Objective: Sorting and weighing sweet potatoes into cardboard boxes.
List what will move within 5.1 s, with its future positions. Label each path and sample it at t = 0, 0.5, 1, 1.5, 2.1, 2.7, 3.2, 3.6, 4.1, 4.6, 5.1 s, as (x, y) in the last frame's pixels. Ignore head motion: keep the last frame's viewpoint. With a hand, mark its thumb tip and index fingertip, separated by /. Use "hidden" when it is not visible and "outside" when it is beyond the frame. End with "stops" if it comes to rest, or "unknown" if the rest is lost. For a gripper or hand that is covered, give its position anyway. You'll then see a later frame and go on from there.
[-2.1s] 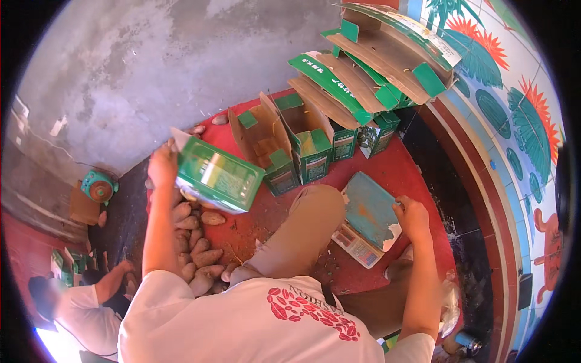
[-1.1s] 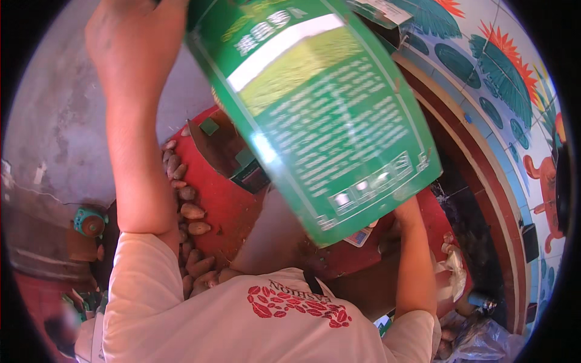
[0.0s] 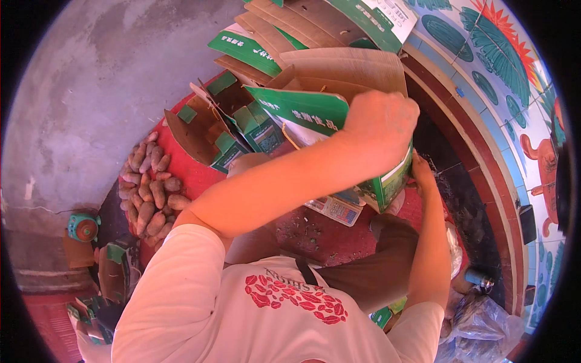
green cardboard box: (331, 132) (314, 141) (318, 143) (335, 173) (340, 151) (348, 151) (334, 147) stops
green cardboard box: (354, 23) (352, 51) (364, 49) (365, 49) (357, 41) (344, 34) (344, 28) (338, 26) (348, 24) (428, 63) (407, 109)
green cardboard box: (281, 32) (281, 32) (281, 32) (281, 32) (281, 32) (281, 32) (277, 7) (275, 2) outside outside (249, 15)
left hand: (403, 128)/(399, 120) (400, 165)/(400, 158) (399, 187)/(405, 165) (312, 203)/(327, 179) (338, 174)/(339, 171) (345, 170)/(345, 147) (301, 80)/(297, 81) (307, 63)/(311, 67) (297, 53)/(304, 52) (265, 22)/(270, 24) (247, 43)/(252, 41)
right hand: (413, 151)/(408, 155) (412, 128)/(401, 129) (419, 117)/(415, 114) (417, 117)/(415, 116) (422, 104)/(421, 99) (403, 95)/(401, 88) (410, 97)/(406, 89) (414, 99)/(410, 91) (443, 98)/(439, 85) (510, 150)/(511, 147) (500, 153)/(497, 136)

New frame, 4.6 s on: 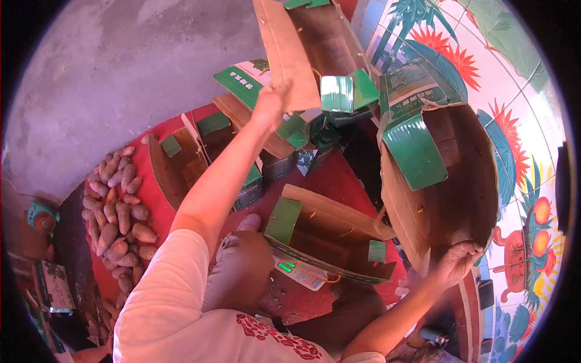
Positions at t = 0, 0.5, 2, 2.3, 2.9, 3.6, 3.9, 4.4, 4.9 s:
green cardboard box: (436, 172) (401, 210) (424, 203) (414, 142) (235, 19) (289, 43) (287, 41) (282, 87) (282, 87)
green cardboard box: (318, 59) (277, 66) (280, 104) stops
left hand: (292, 80)/(295, 83) (260, 93)/(266, 91) (325, 229)/(336, 222) (307, 241)/(338, 200) (228, 50)/(235, 43) (247, 58)/(244, 56) (241, 63)/(219, 66) (243, 74)/(229, 70) (210, 195)/(212, 192)
right hand: (482, 254)/(484, 252) (472, 256)/(474, 242) (493, 311)/(505, 285) (525, 285)/(540, 239) (388, 183)/(338, 138) (354, 239)/(346, 235) (353, 239)/(347, 236) (346, 240)/(342, 237) (329, 261)/(336, 247)

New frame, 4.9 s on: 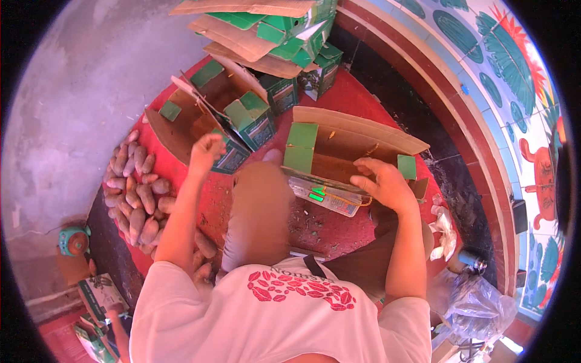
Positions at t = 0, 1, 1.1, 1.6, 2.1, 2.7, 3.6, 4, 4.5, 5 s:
green cardboard box: (350, 159) (342, 153) (339, 155) (333, 152) (336, 152) (346, 153) (363, 153) (364, 152) (348, 151) (342, 155)
sweet potato: hidden (203, 238) (202, 238) (203, 241) (224, 235) (205, 216) (336, 155) hidden hidden hidden
left hand: (221, 143)/(222, 139) (219, 243)/(213, 239) (219, 244)/(209, 239) (212, 245)/(200, 244) (229, 249)/(217, 241) (214, 231)/(200, 214) (348, 155)/(342, 136) (342, 145)/(343, 133) (174, 186)/(172, 184) (182, 214)/(169, 215)
right hand: (358, 179)/(362, 164) (364, 177)/(365, 170) (361, 177)/(363, 169) (361, 171)/(363, 161) (360, 168)/(362, 157) (350, 176)/(348, 168) (342, 177)/(344, 175) (348, 171)/(347, 172) (345, 172)/(348, 163) (370, 171)/(371, 160)

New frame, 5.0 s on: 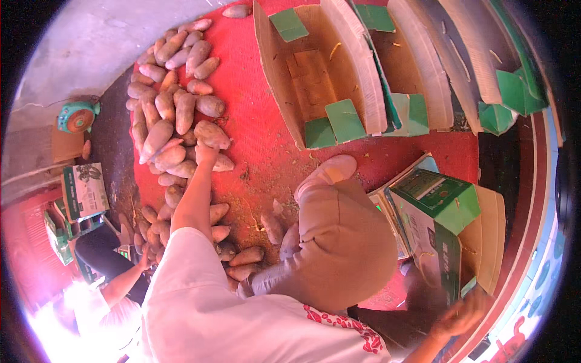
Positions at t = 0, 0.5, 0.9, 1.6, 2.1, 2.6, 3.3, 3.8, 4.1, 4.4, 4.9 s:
green cardboard box: (440, 227) (440, 227) (440, 227) (455, 235) (446, 240) (452, 240) (443, 232) (444, 228) stops
green cardboard box: (318, 77) (318, 77) (318, 77) (318, 77) (318, 77) (318, 77) (275, 88) (270, 90) (265, 72) (310, 67) (316, 71)
plump sweet potato: (212, 134) (210, 136) (225, 175) (261, 165) (480, 258) (449, 242) hidden hidden hidden hidden hidden
left hand: (220, 145)/(202, 138) (222, 133)/(194, 137) (224, 181)/(222, 163) (244, 183)/(252, 159) (466, 260)/(489, 230) (458, 234)/(464, 227) (243, 163)/(246, 153) (230, 125)/(226, 116) (302, 75)/(299, 66) (356, 96)/(354, 78) (196, 149)/(189, 137)
right hand: (467, 299)/(474, 291) (494, 291)/(501, 282) (483, 276)/(490, 269) (466, 272)/(471, 267) (429, 274)/(433, 271) (437, 273)/(440, 270) (453, 269)/(457, 266) (460, 265)/(463, 260) (461, 264)/(465, 260) (462, 264)/(465, 261) (465, 267)/(472, 262)

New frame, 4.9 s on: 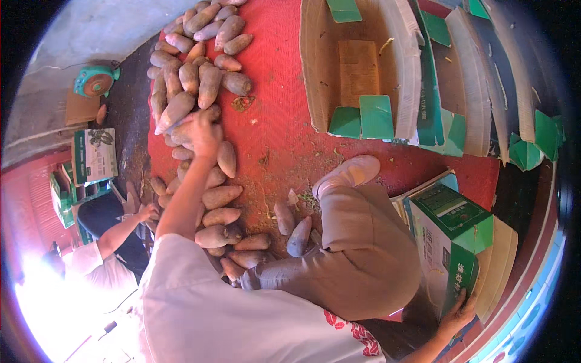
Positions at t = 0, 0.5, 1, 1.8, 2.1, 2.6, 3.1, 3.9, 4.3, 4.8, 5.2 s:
green cardboard box: (456, 245) (457, 249) (457, 250) (451, 246) (452, 249) (460, 252) (452, 255) (458, 256) (462, 253) (454, 245) (454, 251)
long sweet potato: (175, 112) (181, 107) (185, 111) (212, 167) (239, 206) (278, 150) (506, 263) (450, 268) (455, 278) stops
tapered sweet potato: (227, 159) (227, 159) (227, 159) (227, 159) (227, 159) (227, 159) (227, 159) (227, 159) (227, 159) (227, 159) (249, 153)
left hand: (216, 127)/(210, 113) (189, 124)/(170, 103) (183, 127)/(176, 104) (201, 161)/(192, 156) (244, 197)/(243, 196) (259, 153)/(270, 148) (486, 303)/(502, 240) (456, 278)/(466, 271) (478, 227)/(485, 214) (221, 141)/(221, 142) (250, 159)/(238, 139)
right hand: (467, 291)/(474, 288) (471, 298)/(478, 295) (471, 295)/(479, 291) (466, 286)/(474, 281) (467, 282)/(472, 279) (453, 294)/(455, 292) (433, 299)/(437, 297) (437, 297)/(440, 296) (453, 296)/(454, 297) (461, 288)/(466, 291) (465, 291)/(473, 293)

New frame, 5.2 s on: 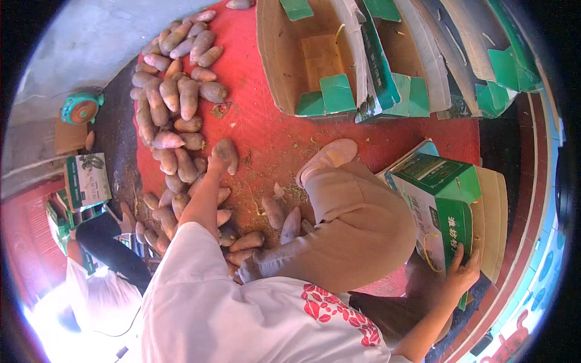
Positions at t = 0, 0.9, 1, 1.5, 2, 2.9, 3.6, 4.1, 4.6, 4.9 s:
green cardboard box: (445, 213) (444, 213) (443, 208) (457, 217) (451, 211) (458, 213) stops
tapered sweet potato: (227, 154) (254, 187) (257, 185) (265, 175) (501, 258) hidden hidden hidden hidden hidden
sweet potato: (273, 212) (273, 212) (273, 212) (273, 212) (273, 212) (273, 212) (275, 212) (253, 208) (340, 174) (478, 239)
left hand: (231, 163)/(217, 146) (261, 198)/(253, 176) (258, 200)/(251, 175) (267, 153)/(245, 124) (482, 208)/(497, 151) (268, 156)/(268, 143) (270, 208)/(279, 195) (270, 217)/(262, 206) (322, 183)/(305, 160) (458, 238)/(467, 207)
right hand: (465, 245)/(473, 245) (464, 241)/(476, 239) (464, 237)/(475, 236) (450, 249)/(455, 248) (428, 248)/(434, 246) (454, 250)/(461, 247) (482, 301)/(485, 299) (478, 298)/(480, 296) (477, 294)/(480, 292) (474, 296)/(477, 296)

